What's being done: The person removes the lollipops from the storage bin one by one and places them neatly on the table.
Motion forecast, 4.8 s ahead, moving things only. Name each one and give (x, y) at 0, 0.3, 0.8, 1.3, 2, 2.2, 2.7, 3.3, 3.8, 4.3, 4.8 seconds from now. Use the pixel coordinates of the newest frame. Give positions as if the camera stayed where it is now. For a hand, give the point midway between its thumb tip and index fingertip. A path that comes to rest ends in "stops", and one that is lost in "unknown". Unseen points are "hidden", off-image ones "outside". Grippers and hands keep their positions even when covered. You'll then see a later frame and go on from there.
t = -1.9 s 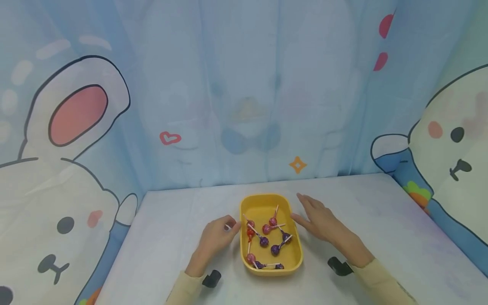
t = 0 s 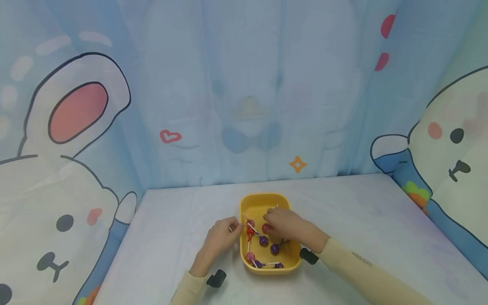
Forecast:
pink lollipop: (265, 228) (265, 228) (265, 229) (265, 229) (264, 219) (265, 215) (276, 204) (297, 205) (303, 209) (302, 216) (302, 219)
right hand: (279, 226) (277, 225) (278, 227) (278, 226) (276, 220) (279, 216) (290, 205) (308, 207) (315, 212) (314, 217) (314, 220)

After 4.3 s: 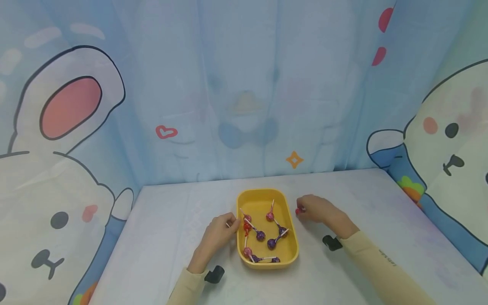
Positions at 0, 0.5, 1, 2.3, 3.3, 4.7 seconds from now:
right hand: (310, 212) (311, 215) (310, 213) (302, 201) (283, 208) (273, 234)

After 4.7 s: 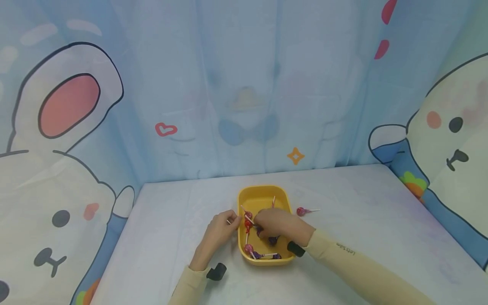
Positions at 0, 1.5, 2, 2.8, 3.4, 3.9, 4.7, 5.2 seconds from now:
purple lollipop: (260, 232) (261, 226) (266, 222) (275, 211) (283, 202) (294, 200) (307, 201) (307, 202)
right hand: (274, 231) (274, 228) (278, 225) (288, 214) (294, 203) (303, 202) (316, 203) (317, 206)

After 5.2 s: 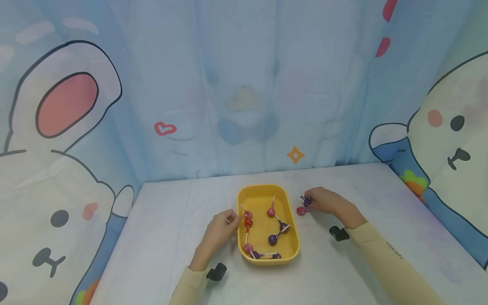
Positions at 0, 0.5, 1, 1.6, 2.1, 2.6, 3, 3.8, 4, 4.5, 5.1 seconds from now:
right hand: (317, 205) (318, 205) (317, 202) (314, 199) (310, 195) (306, 192) (301, 192) (286, 199) (284, 201) (282, 209) (281, 210)

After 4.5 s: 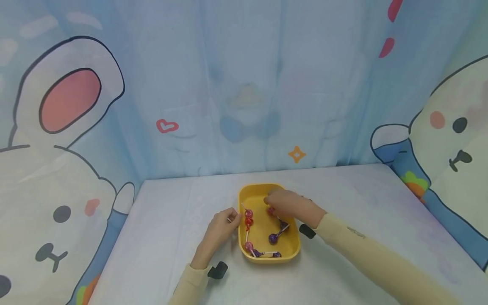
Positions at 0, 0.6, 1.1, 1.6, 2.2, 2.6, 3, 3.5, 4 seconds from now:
pink lollipop: (271, 211) (270, 211) (270, 210) (267, 206) (268, 199) (271, 196) (275, 191) (286, 188) (300, 189)
right hand: (283, 208) (282, 209) (282, 209) (279, 206) (281, 203) (284, 198) (288, 195) (298, 192) (311, 194)

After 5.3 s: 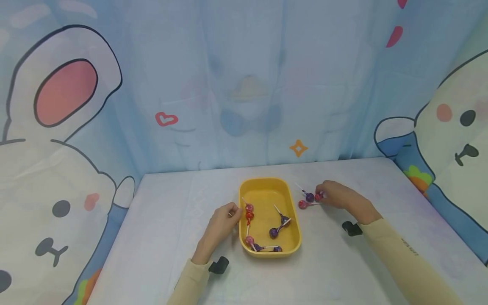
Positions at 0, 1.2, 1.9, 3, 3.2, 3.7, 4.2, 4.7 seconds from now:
right hand: (329, 198) (324, 192) (318, 189) unknown

